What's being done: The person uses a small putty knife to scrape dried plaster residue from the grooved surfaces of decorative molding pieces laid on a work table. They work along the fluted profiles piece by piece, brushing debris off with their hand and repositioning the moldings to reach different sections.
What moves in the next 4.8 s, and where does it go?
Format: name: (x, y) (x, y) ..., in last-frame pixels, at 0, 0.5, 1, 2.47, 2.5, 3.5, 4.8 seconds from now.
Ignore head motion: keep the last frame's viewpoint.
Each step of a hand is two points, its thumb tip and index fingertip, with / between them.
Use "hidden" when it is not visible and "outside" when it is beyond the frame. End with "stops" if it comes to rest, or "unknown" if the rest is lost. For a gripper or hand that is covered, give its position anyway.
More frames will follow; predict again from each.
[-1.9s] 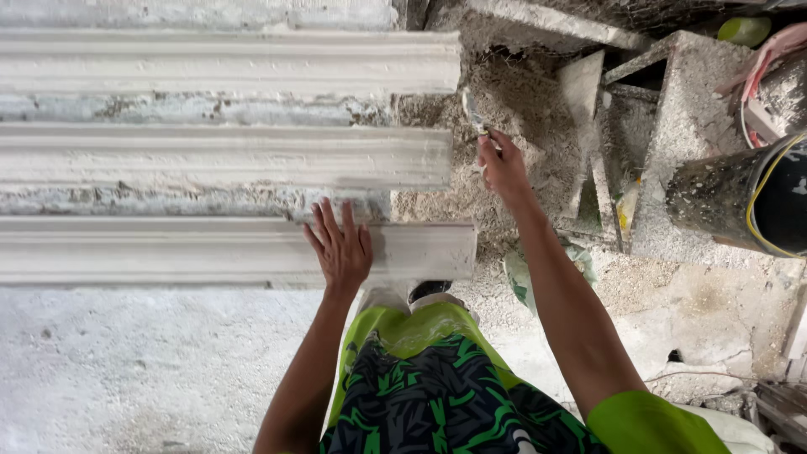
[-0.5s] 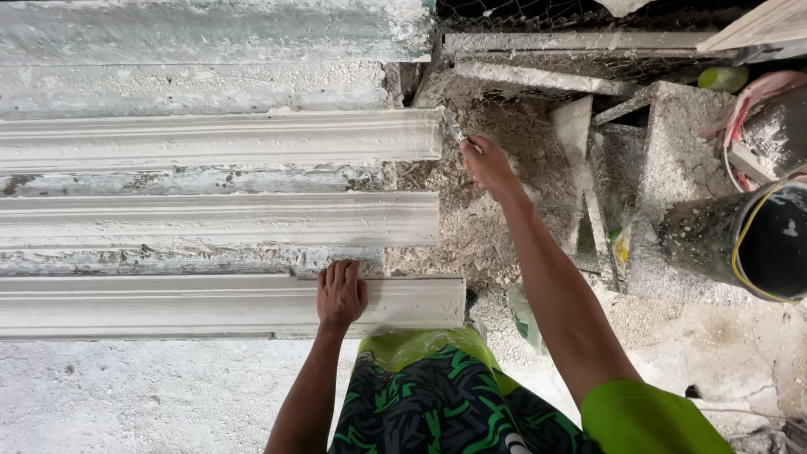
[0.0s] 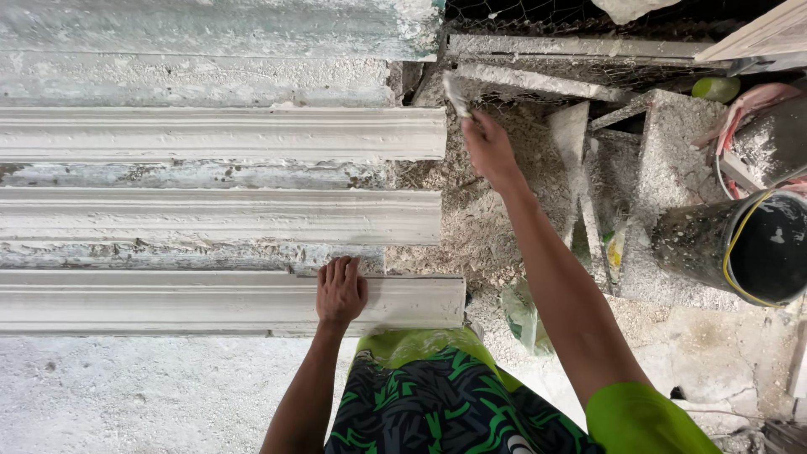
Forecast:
small putty knife with purple handle: (462, 108) (489, 110) (436, 209) (294, 356) (292, 361) outside outside
left hand: (358, 275)/(356, 257) (363, 274)/(359, 256) (371, 274)/(369, 255) (293, 371)/(300, 354) (292, 378)/(300, 359) outside outside
right hand: (465, 124)/(464, 117) (489, 111)/(493, 118) (438, 246)/(442, 212) (423, 389)/(419, 369) (413, 385)/(410, 366) (122, 417)/(125, 409) outside

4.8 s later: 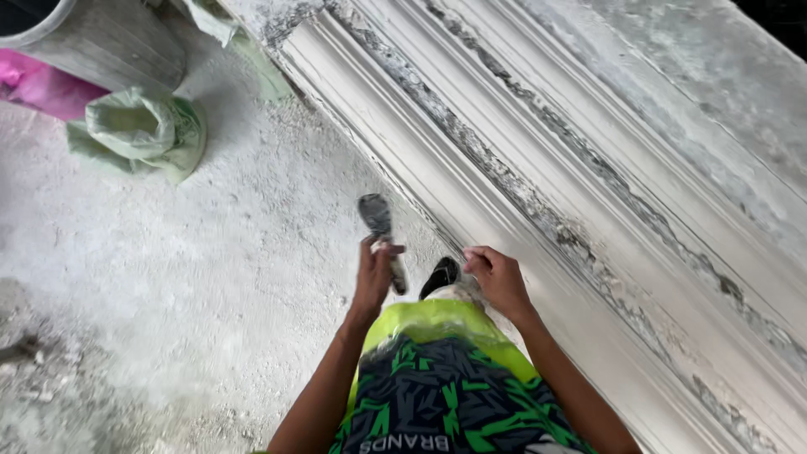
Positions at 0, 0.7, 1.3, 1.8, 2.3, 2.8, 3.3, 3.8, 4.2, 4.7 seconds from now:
small putty knife with purple handle: (383, 237) (411, 133) (398, 121) (408, 126) (388, 109) (375, 89) (374, 92) (347, 59) (348, 57) (374, 85)
left hand: (383, 247)/(385, 236) (389, 140)/(388, 122) (368, 107)/(370, 82) (386, 137)/(397, 119) (368, 127)/(378, 111) (355, 106)/(367, 87) (347, 93)/(356, 72) (340, 89)/(346, 65) (334, 77)/(342, 57) (363, 83)/(375, 98)
right hand: (471, 259)/(466, 253) (420, 160)/(423, 128) (398, 138)/(408, 119) (407, 134)/(415, 126) (383, 119)/(391, 109) (372, 98)/(378, 84) (368, 98)/(378, 96) (350, 72)/(356, 56) (345, 67)/(351, 52) (352, 122)/(362, 118)

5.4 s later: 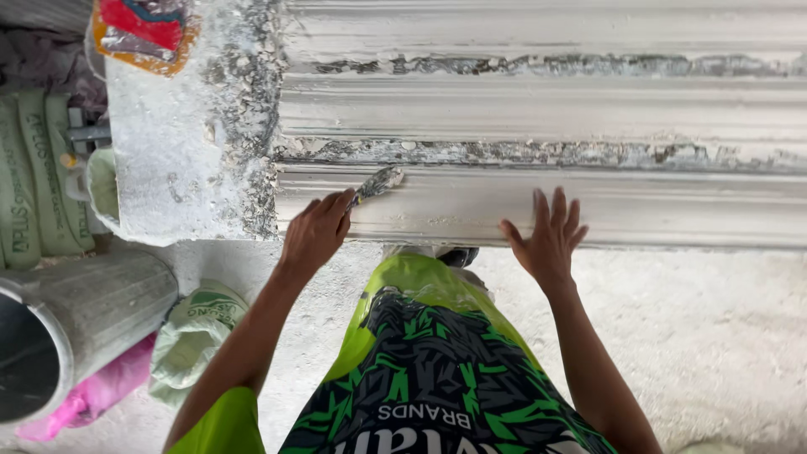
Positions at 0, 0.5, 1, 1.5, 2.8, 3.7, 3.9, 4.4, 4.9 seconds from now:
small putty knife with purple handle: (367, 190) (351, 184) (386, 181) (468, 183) (718, 180) outside outside outside outside
left hand: (347, 211)/(351, 190) (304, 195)/(331, 177) (347, 182)/(372, 175) (436, 183)/(457, 172) (685, 176)/(701, 169) outside outside outside outside
right hand: (501, 227)/(539, 193) (487, 223)/(519, 190) (493, 227)/(547, 200) (501, 228)/(576, 224) (652, 256)/(696, 245) outside outside outside outside

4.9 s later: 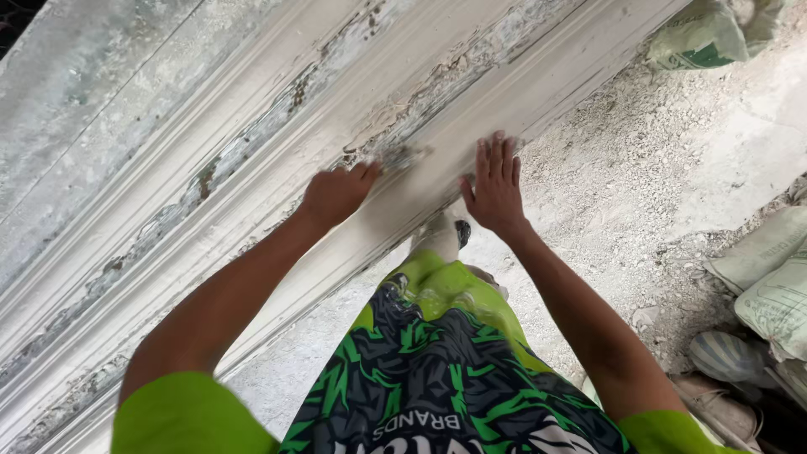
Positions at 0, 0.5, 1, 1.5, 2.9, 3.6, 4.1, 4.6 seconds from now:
small putty knife with purple handle: (390, 161) (426, 137) (432, 142) (478, 110) (479, 183) (441, 241) (364, 283) (309, 336)
left hand: (359, 185)/(374, 164) (394, 159)/(410, 135) (407, 159)/(422, 136) (446, 131)/(462, 108) (496, 189)/(480, 195) (440, 251)/(454, 242) (365, 276)/(375, 274) (322, 350)/(320, 335)
right hand: (461, 172)/(484, 132) (518, 162)/(528, 127) (574, 88)/(605, 44) (579, 90)/(602, 48) (526, 119)/(512, 118) (488, 167)/(476, 170) (414, 232)/(406, 232) (283, 299)/(283, 302)

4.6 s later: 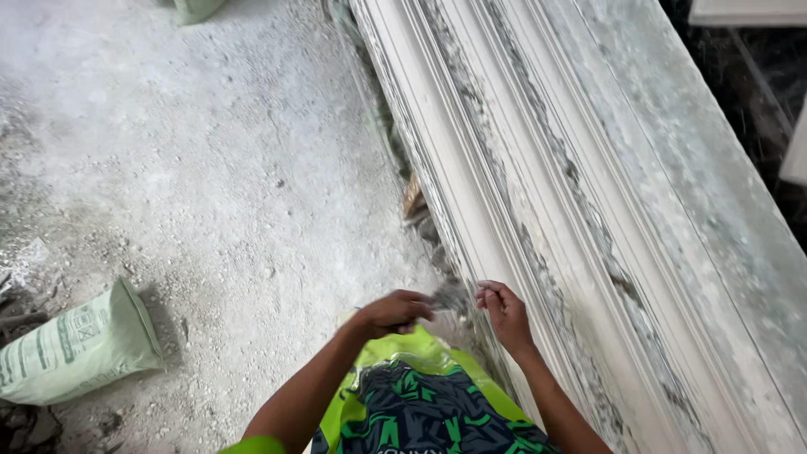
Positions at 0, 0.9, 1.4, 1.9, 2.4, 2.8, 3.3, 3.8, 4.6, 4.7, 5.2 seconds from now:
small putty knife with purple handle: (443, 300) (310, 93) (326, 51) (335, 1) outside outside outside outside outside outside outside
left hand: (428, 311)/(435, 306) (315, 111)/(312, 119) (324, 61)/(331, 78) (340, 13)/(337, 16) outside outside outside outside outside outside outside/(323, 4)
right hand: (488, 292)/(479, 286) (380, 143)/(377, 147) (383, 20)/(381, 7) (376, 25)/(382, 9) (376, 21)/(384, 0) outside outside outside stops

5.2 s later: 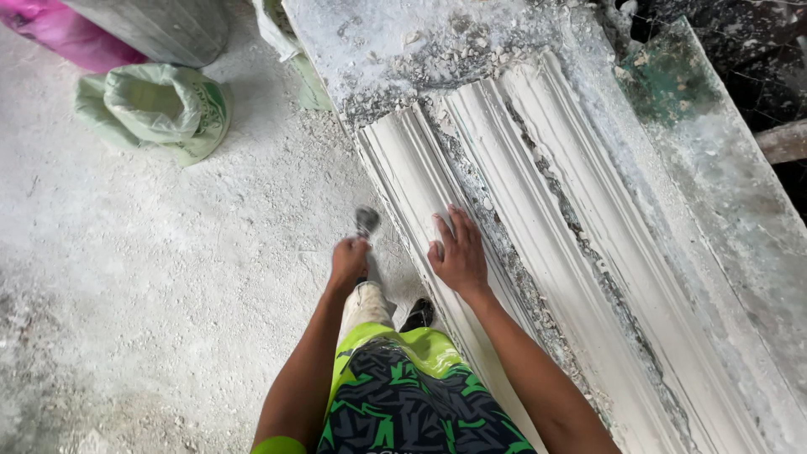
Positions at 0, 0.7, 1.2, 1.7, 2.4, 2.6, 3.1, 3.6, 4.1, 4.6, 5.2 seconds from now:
small putty knife with purple handle: (363, 231) (360, 177) (383, 177) (401, 220) (438, 294) (425, 264) (471, 347) (484, 358) (493, 380) outside outside
left hand: (369, 231)/(375, 240) (338, 178)/(347, 170) (359, 165)/(367, 175) (376, 204)/(393, 216) (409, 285)/(422, 290) (398, 254)/(413, 260) (441, 331)/(451, 339) (459, 345)/(468, 349) (474, 373)/(479, 372) outside outside
right hand: (435, 243)/(439, 214) (449, 287)/(464, 267) (480, 387)/(515, 402) (479, 388)/(509, 401) (476, 389)/(508, 396) (472, 388)/(508, 396) (476, 393)/(506, 400) outside outside outside outside

